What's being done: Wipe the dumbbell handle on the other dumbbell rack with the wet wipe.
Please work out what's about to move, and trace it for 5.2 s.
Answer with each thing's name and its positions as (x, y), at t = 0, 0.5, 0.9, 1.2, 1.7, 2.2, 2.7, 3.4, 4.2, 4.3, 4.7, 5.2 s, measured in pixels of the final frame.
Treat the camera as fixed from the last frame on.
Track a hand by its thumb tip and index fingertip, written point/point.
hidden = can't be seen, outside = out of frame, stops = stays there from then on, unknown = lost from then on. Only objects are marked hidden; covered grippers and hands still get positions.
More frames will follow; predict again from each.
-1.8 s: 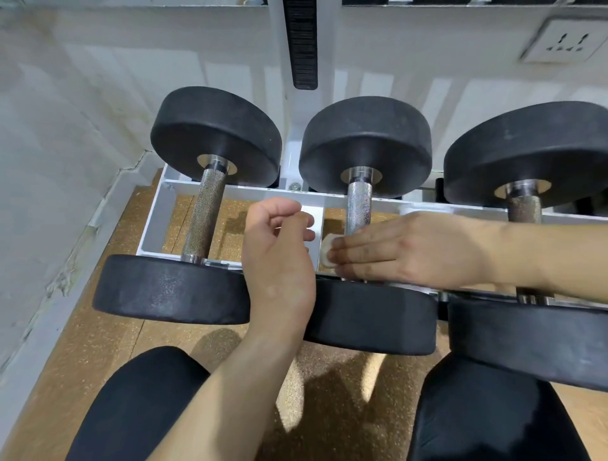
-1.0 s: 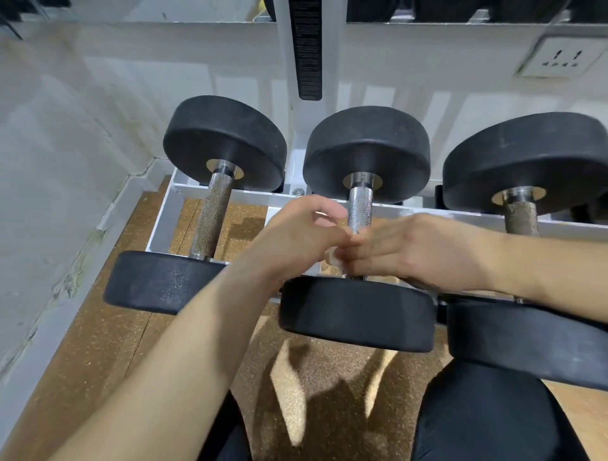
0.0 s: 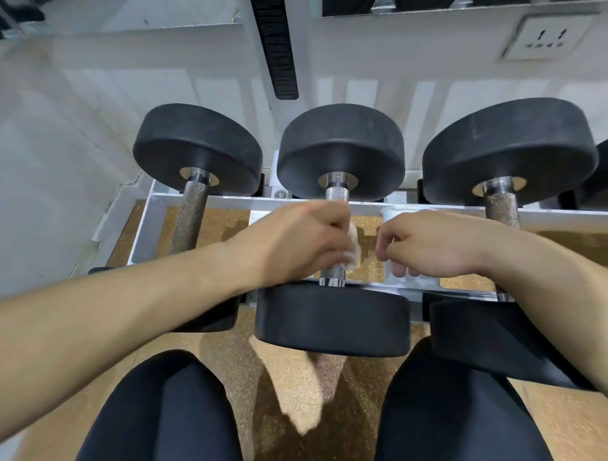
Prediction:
white wet wipe: (351, 245) (334, 261) (312, 233) (320, 202) (322, 199) (334, 179) (289, 216) (319, 237) (321, 226) (323, 236) (325, 212) (326, 221)
left hand: (354, 252)/(343, 248) (321, 266)/(310, 266) (310, 232)/(318, 240) (295, 203)/(294, 213) (308, 189)/(300, 184) (313, 212)/(297, 183) (310, 201)/(306, 190) (277, 205)/(288, 193) (276, 212)/(281, 208) (275, 212)/(280, 209) (303, 219)/(312, 212) (311, 219)/(309, 229)
right hand: (388, 250)/(380, 265) (387, 258)/(381, 275) (379, 248)/(362, 254) (370, 239)/(365, 252) (353, 194)/(341, 207) (360, 149)/(343, 148) (371, 204)/(353, 196) (381, 209)/(395, 184) (292, 186)/(298, 209) (295, 208)/(297, 226) (305, 233)/(311, 229) (330, 194)/(324, 233)

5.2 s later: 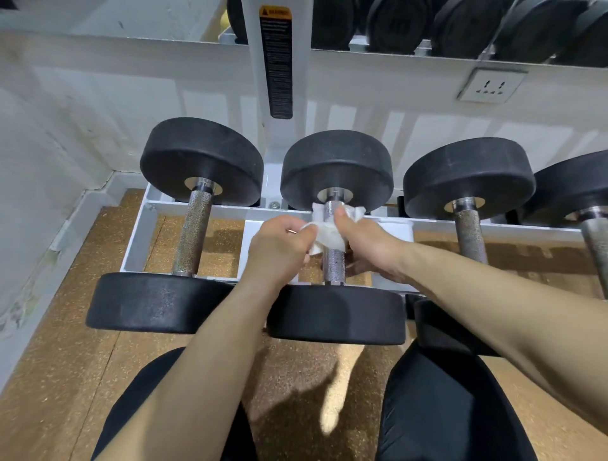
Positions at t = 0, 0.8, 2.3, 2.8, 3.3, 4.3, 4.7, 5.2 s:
white wet wipe: (332, 230) (329, 230) (338, 253) (347, 250) (330, 260) (344, 227) (347, 253) (339, 251)
left hand: (315, 228)/(313, 237) (283, 223)/(281, 219) (316, 237)/(323, 237) (312, 214)/(309, 230) (317, 241)/(312, 259) (332, 218)/(324, 232) (354, 233)/(355, 246) (332, 248)/(336, 248)
right hand: (331, 206)/(321, 241) (351, 234)/(336, 224) (355, 238)/(354, 236) (345, 248)/(350, 233) (348, 278)/(351, 265) (357, 220)/(338, 212) (345, 216)/(338, 225) (367, 236)/(361, 239)

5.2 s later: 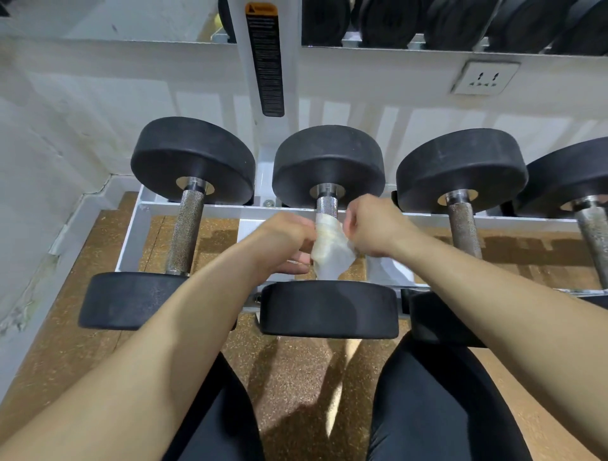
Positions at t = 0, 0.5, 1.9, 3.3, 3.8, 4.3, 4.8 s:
white wet wipe: (331, 247) (328, 225) (345, 219) (520, 236) (472, 224) (467, 235) (439, 235)
left hand: (324, 244)/(328, 243) (330, 217)/(310, 243) (298, 218)/(288, 215) (504, 201)/(488, 209) (456, 190)/(433, 202) (451, 217)/(406, 207) (431, 248)/(425, 235)
right hand: (360, 232)/(354, 235) (342, 227)/(338, 220) (364, 232)/(358, 219) (540, 223)/(517, 210) (520, 242)/(507, 228) (522, 265)/(526, 250) (426, 202)/(437, 219)

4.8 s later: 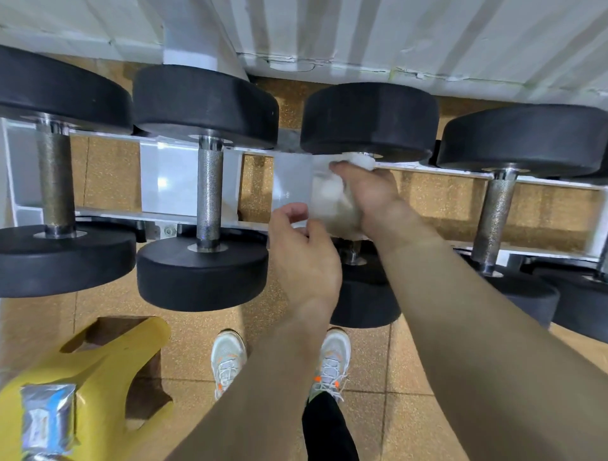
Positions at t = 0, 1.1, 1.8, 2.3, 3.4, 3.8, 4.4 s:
white wet wipe: (336, 195) (345, 201) (340, 191) (350, 216) (348, 184) (363, 203) (366, 215)
left hand: (307, 221)/(304, 207) (305, 208)/(312, 210) (308, 208)/(314, 212) (310, 205)/(316, 212) (310, 207)/(320, 213) (370, 188)/(363, 192) (387, 199)/(384, 215)
right hand: (327, 159)/(345, 172) (321, 187)/(338, 190) (330, 160)/(353, 167) (322, 221)/(320, 217) (342, 166)/(352, 172) (396, 194)/(359, 195) (430, 239)/(412, 230)

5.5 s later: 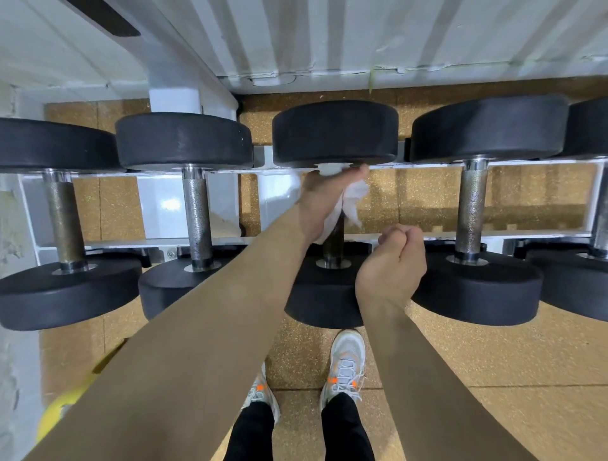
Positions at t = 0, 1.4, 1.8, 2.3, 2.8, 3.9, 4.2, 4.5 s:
white wet wipe: (342, 198) (350, 202) (340, 235) (324, 240) (401, 297) (339, 205) (342, 211) (340, 214)
left hand: (368, 168)/(362, 175) (364, 180)/(354, 192) (362, 232)/(351, 244) (318, 249)/(321, 265) (362, 284)/(367, 289) (365, 208)/(345, 209) (366, 203)/(371, 181) (367, 200)/(360, 205)
right hand: (402, 236)/(383, 234) (399, 229)/(380, 239) (398, 228)/(380, 241) (384, 234)/(363, 233) (442, 269)/(455, 278) (389, 235)/(384, 232) (390, 240)/(381, 236) (386, 239)/(374, 236)

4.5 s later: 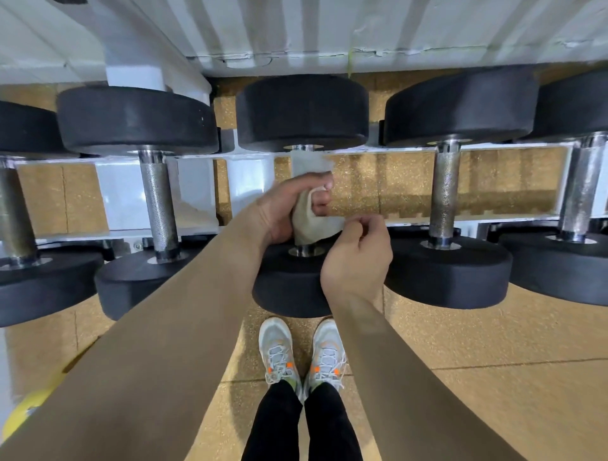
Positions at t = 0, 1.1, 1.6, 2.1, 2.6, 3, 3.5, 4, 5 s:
white wet wipe: (312, 200) (314, 190) (309, 215) (308, 203) (315, 190) (311, 211) (307, 220) (431, 235) (455, 202)
left hand: (339, 185)/(331, 190) (333, 168)/(326, 178) (335, 211)/(318, 220) (336, 193)/(318, 204) (331, 156)/(324, 167) (333, 224)/(319, 227) (325, 222)/(320, 218) (433, 230)/(416, 198) (423, 179)/(408, 173)
right hand: (358, 224)/(346, 222) (359, 225)/(345, 222) (358, 223)/(343, 223) (354, 224)/(340, 226) (355, 226)/(339, 232) (358, 225)/(341, 230) (353, 215)/(329, 224) (468, 230)/(459, 233) (499, 215)/(508, 197)

